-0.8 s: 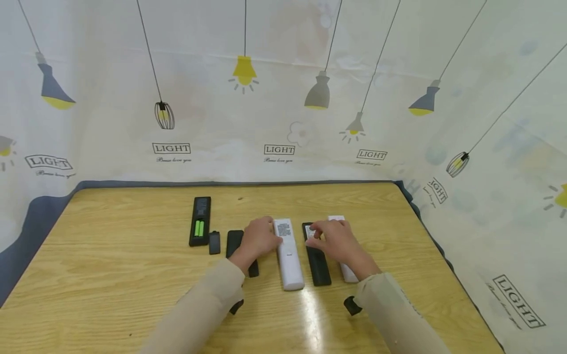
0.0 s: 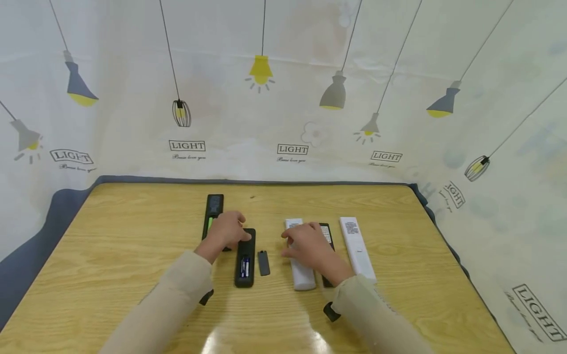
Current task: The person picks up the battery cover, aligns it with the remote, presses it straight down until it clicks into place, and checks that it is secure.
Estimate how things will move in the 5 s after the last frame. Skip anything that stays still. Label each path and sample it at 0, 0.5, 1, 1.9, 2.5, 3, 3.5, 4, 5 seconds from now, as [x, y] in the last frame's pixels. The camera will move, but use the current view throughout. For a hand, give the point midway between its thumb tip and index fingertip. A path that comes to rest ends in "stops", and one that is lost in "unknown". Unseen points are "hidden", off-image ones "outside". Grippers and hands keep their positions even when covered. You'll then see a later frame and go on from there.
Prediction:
rounded black remote control: [245, 258] [245, 257] [245, 257] [246, 257] [251, 253] [261, 242] [269, 239] stops
long black battery cover: [263, 263] [263, 263] [264, 263] [264, 264] [268, 262] [282, 253] [293, 249] [278, 250] [269, 254]
left hand: [250, 226] [251, 231] [252, 232] [253, 232] [260, 225] [265, 214] [273, 212] stops
right hand: [282, 242] [266, 251] [264, 254] [264, 256] [269, 248] [282, 240] [294, 237] [280, 236] [271, 240]

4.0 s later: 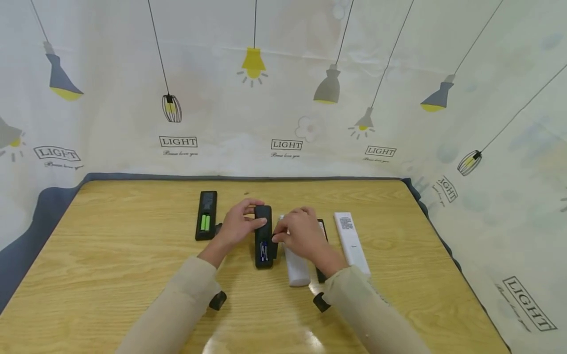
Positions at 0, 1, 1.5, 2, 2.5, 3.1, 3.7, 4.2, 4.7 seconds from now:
long black battery cover: [273, 247] [264, 252] stops

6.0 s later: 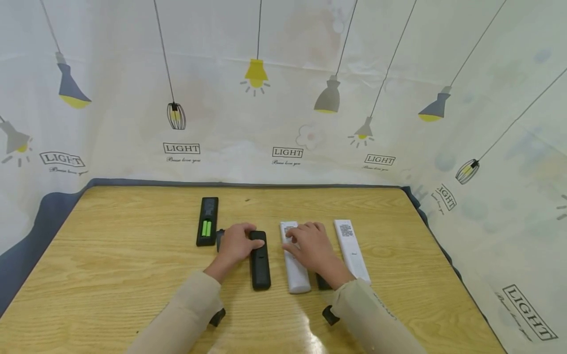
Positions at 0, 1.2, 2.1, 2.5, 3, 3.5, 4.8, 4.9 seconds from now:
black remote with green batteries: [207, 221] [207, 221] [207, 222] [207, 222] [210, 220] [207, 215] [231, 238] [231, 238]
short black battery cover: [220, 239] [220, 239] [221, 240] [222, 242] [223, 244] [222, 247] [248, 248] [247, 248]
left hand: [262, 231] [206, 206] [211, 202] [212, 201] [213, 201] [210, 196] [232, 216] [233, 216]
right hand: [285, 239] [243, 234] [225, 234] [226, 236] [226, 233] [224, 234] [250, 236] [249, 236]

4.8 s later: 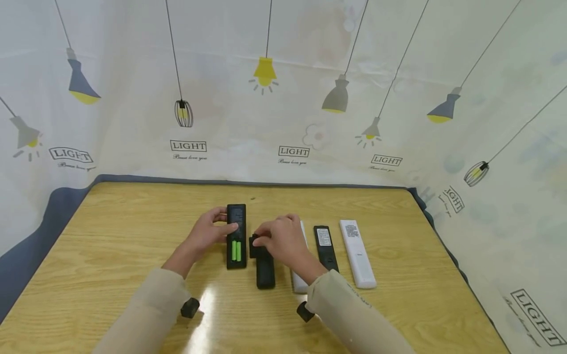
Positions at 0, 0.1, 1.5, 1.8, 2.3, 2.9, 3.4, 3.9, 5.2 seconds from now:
black remote with green batteries: [237, 236] [237, 236] [237, 236] [237, 236] [238, 236] [238, 237] [238, 237] [238, 238] [233, 247]
short black battery cover: [254, 247] [253, 247] [237, 251] [236, 252] [237, 251] [238, 253] [237, 253] [237, 254] hidden
right hand: [256, 235] [255, 234] [240, 241] [240, 240] [242, 238] [249, 234] [248, 235] [247, 238] [253, 237]

